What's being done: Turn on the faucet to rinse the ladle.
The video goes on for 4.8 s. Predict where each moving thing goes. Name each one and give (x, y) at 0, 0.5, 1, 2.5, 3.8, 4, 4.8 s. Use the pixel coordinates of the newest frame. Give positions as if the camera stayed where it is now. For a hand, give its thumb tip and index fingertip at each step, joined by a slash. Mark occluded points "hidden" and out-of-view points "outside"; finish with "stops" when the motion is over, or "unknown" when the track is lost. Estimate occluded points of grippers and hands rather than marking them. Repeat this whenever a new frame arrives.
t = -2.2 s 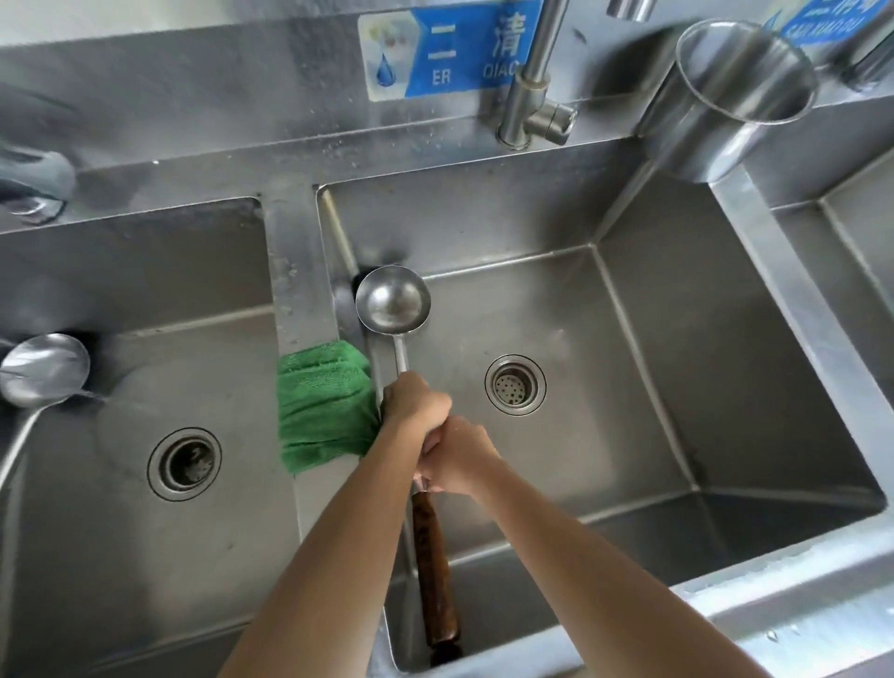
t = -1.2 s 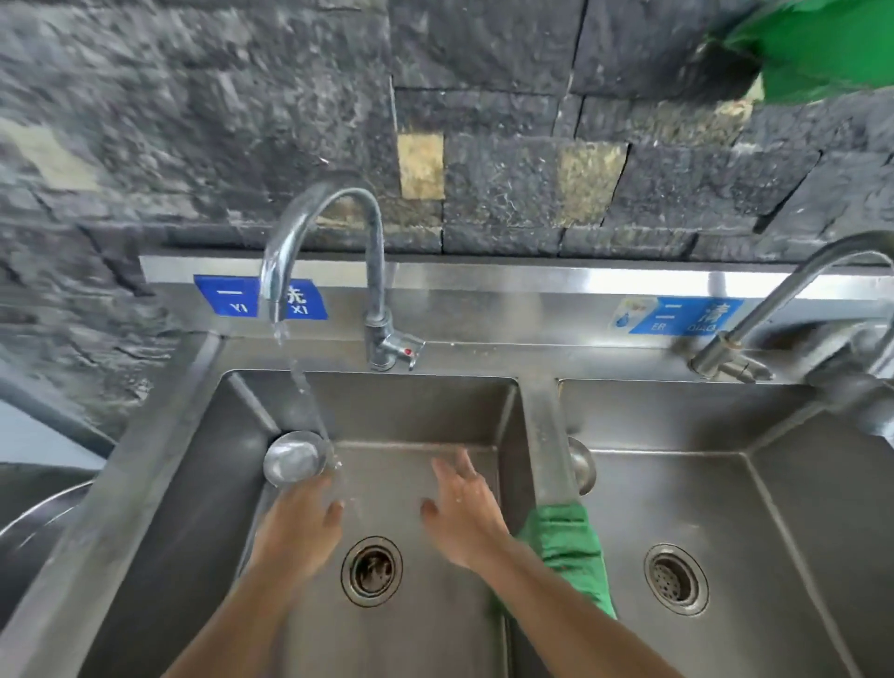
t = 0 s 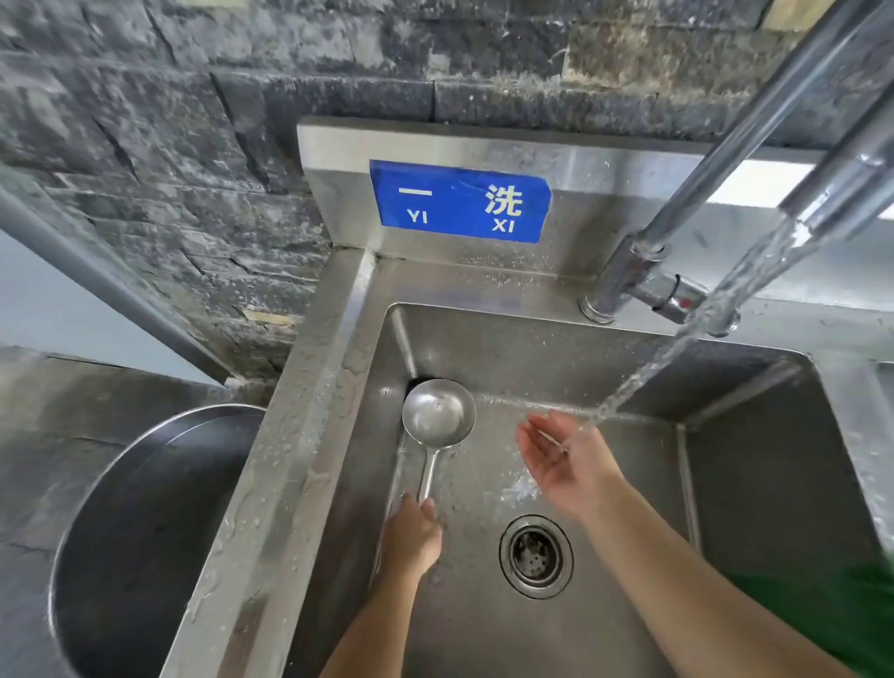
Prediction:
steel ladle with light wooden handle: (420, 510) (390, 600) (382, 631) (380, 611) (351, 615) (343, 598) (302, 554)
left hand: (425, 498)/(425, 518) (454, 538)/(436, 557) (493, 557)/(461, 586) (499, 542)/(459, 587) (482, 554)/(448, 532) (469, 565)/(432, 569) (420, 521)/(389, 527)
right hand: (538, 427)/(526, 421) (557, 437)/(552, 437) (522, 511)/(516, 464) (513, 524)/(540, 438) (549, 417)/(536, 441) (498, 444)/(500, 458) (511, 394)/(497, 410)

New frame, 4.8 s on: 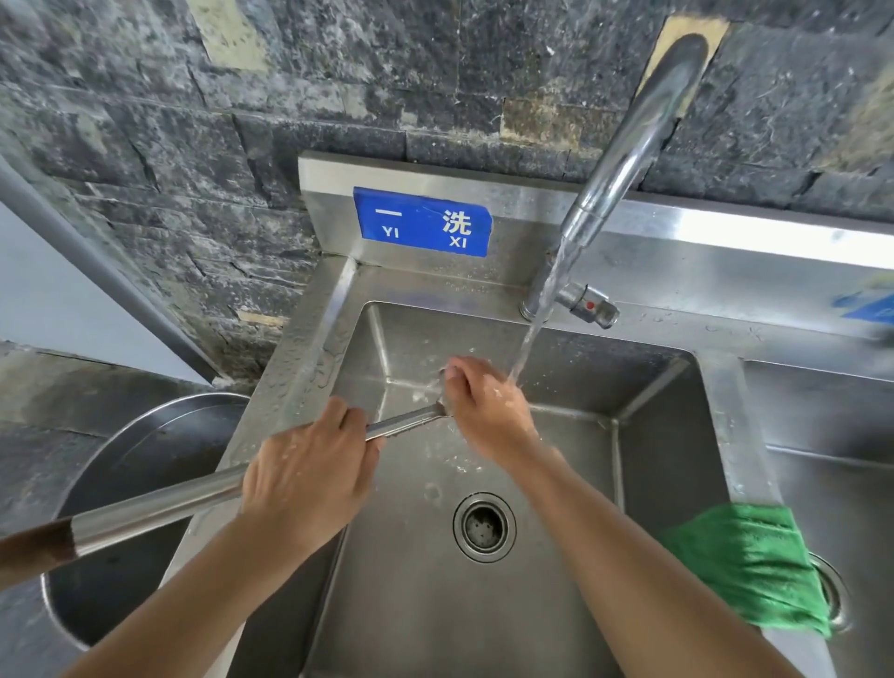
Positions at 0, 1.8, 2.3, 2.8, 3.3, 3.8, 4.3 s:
steel ladle with light wooden handle: (286, 466) (667, 395) (658, 396) (710, 405) (721, 414) (415, 387) (297, 444)
left hand: (375, 451)/(352, 453) (556, 389)/(540, 371) (539, 396)/(520, 380) (569, 396)/(542, 383) (550, 401)/(543, 371) (382, 394)/(374, 384) (299, 451)/(255, 453)

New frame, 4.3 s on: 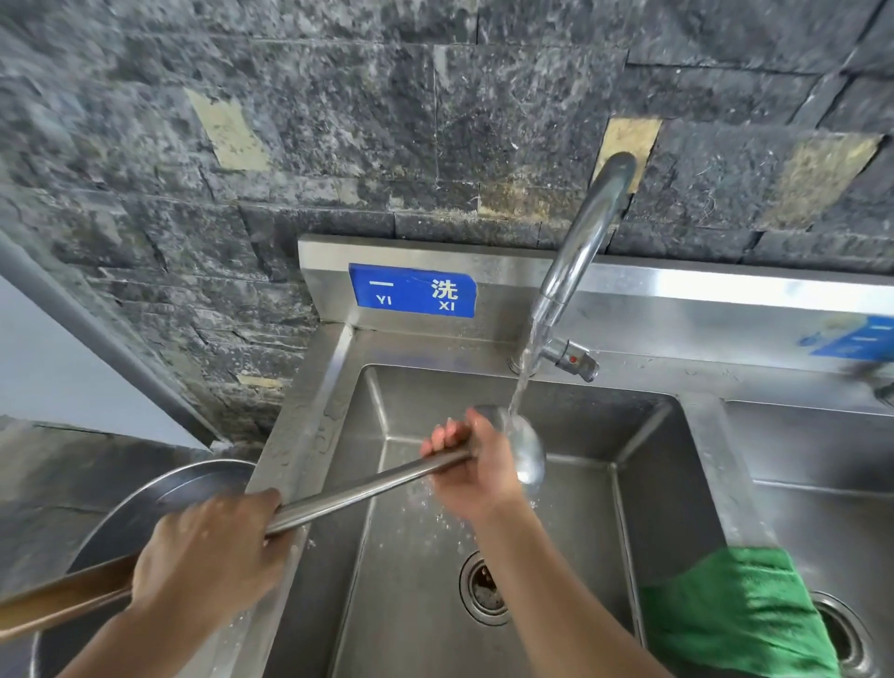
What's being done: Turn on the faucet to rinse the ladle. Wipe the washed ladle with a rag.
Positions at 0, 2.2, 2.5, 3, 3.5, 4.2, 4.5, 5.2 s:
steel ladle with light wooden handle: (300, 513) (513, 555) (589, 555) (638, 574) (651, 575) (633, 558) (648, 565) (689, 522)
green rag: (740, 612) (740, 612) (740, 612) (790, 611) outside (679, 431) (694, 409) (781, 367)
left hand: (303, 520)/(260, 525) (529, 582)/(476, 559) (627, 576)/(593, 557) (640, 576)/(642, 615) (654, 583)/(657, 608) (638, 556)/(641, 590) (652, 553)/(651, 594) (721, 498)/(721, 538)
right hand: (462, 413)/(462, 434) (620, 447)/(609, 462) (727, 460)/(693, 473) (753, 587)/(746, 602) outside/(869, 436) (609, 465)/(609, 424) (608, 453)/(609, 391) (653, 385)/(658, 322)

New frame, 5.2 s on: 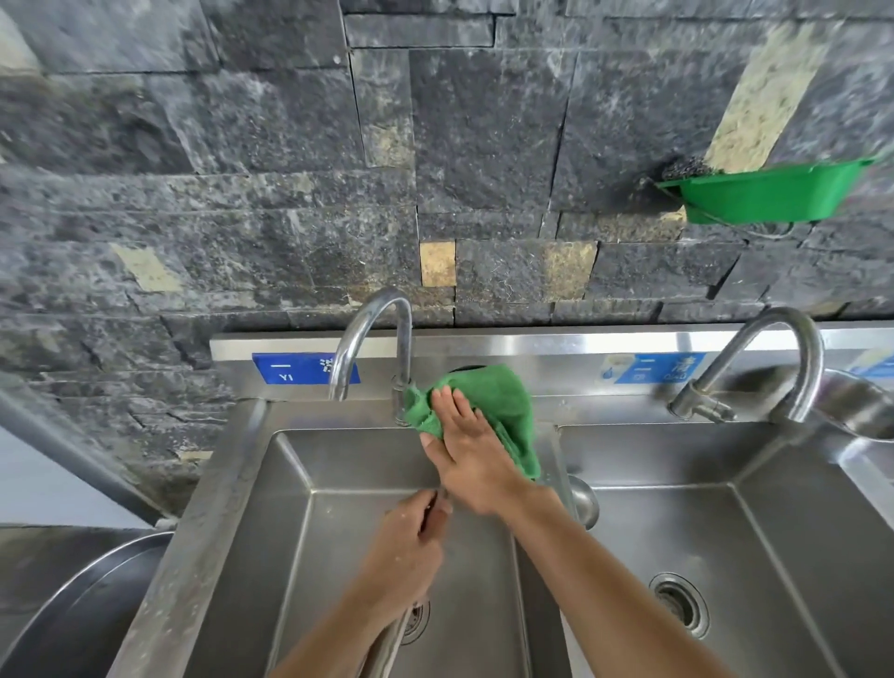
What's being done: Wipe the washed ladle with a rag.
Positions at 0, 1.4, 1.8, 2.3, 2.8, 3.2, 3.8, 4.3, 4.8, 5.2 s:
steel ladle with light wooden handle: (430, 517) (472, 455) (491, 479) (477, 481) (469, 462) (466, 480) (456, 527) (470, 493) (480, 474) (509, 473)
green rag: (485, 412) (635, 405) (596, 388) (584, 405) (566, 380) (533, 365) (524, 388) (529, 325) (475, 341) (484, 426)
left hand: (449, 500)/(450, 524) (495, 432)/(486, 458) (517, 460)/(496, 487) (501, 462)/(472, 495) (485, 450)/(465, 486) (487, 456)/(470, 490) (494, 420)/(502, 421) (489, 455)/(495, 486) (489, 427)/(487, 468) (420, 321)/(429, 344)
right hand: (426, 431)/(441, 386) (699, 317)/(670, 336) (519, 378)/(502, 379) (530, 324)/(519, 323) (507, 304)/(496, 321) (458, 364)/(469, 351) (470, 361)/(460, 381) (503, 283)/(493, 293) (473, 280)/(459, 302) (473, 335)/(460, 352)

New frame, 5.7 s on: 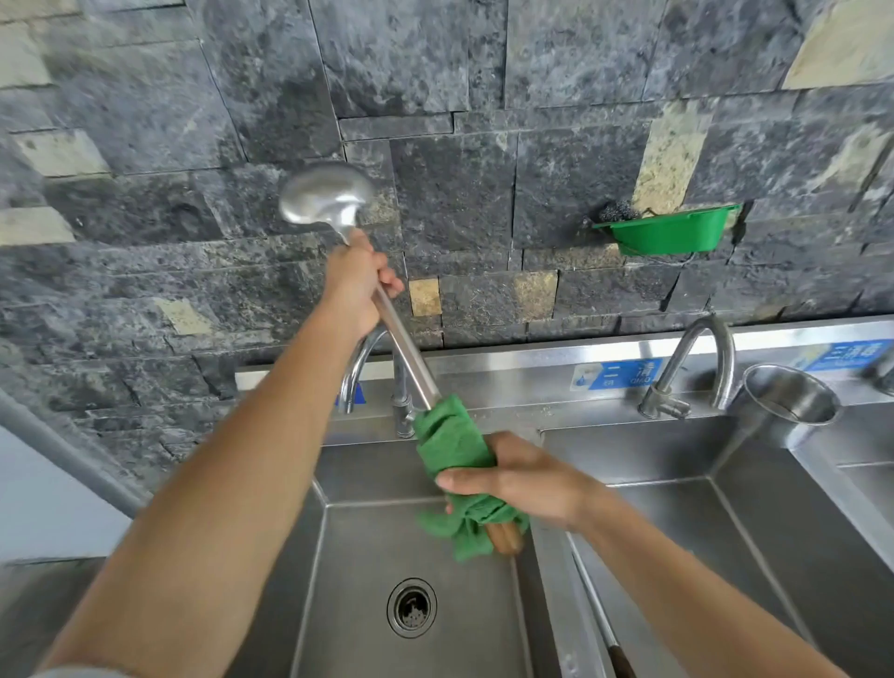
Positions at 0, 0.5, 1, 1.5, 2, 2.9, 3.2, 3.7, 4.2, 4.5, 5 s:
steel ladle with light wooden handle: (412, 361) (347, 339) (459, 416) (413, 391) (469, 425) (534, 448) (527, 454) (610, 521) (769, 568) (785, 566) (735, 578)
green rag: (465, 475) (628, 558) (469, 408) (493, 501) (556, 561) (526, 444) (545, 530) outside outside outside (738, 601)
left hand: (370, 240)/(382, 243) (275, 246)/(292, 256) (381, 299)/(399, 317) (329, 276)/(344, 296) (367, 307)/(402, 334) (523, 411)/(531, 427) (458, 366)/(469, 370) (574, 439)/(583, 457) (713, 544)/(710, 545) (711, 542)/(713, 541) (683, 560)/(686, 561)
right hand: (442, 477)/(447, 483) (587, 510)/(596, 517) (470, 351)/(438, 370) (483, 524)/(482, 505) (555, 576)/(561, 553) (532, 468)/(538, 430) (539, 532)/(550, 504) outside outside outside/(892, 610) (714, 593)/(706, 601)

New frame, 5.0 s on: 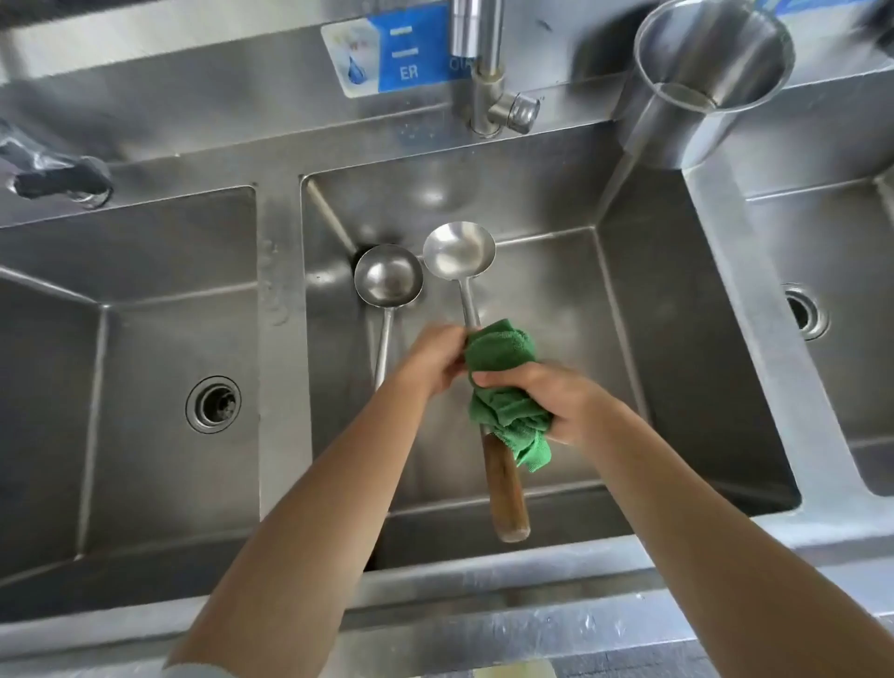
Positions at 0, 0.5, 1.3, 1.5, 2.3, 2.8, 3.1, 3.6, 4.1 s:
steel ladle with dark wooden handle: (383, 363) (383, 363) (384, 390) (382, 389) (306, 351) outside outside outside outside
green rag: (508, 394) (500, 407) (510, 413) (511, 412) (452, 304) (147, 159) outside (43, 126) outside
left hand: (481, 341)/(487, 341) (483, 357)/(487, 362) (403, 344)/(389, 340) (388, 349)/(393, 360) (333, 300)/(341, 307) outside outside outside outside
right hand: (468, 391)/(478, 393) (472, 415)/(482, 409) (484, 415)/(491, 415) (483, 410)/(491, 414) (442, 272)/(432, 286) (92, 129)/(136, 133) outside (21, 193)/(46, 160) outside

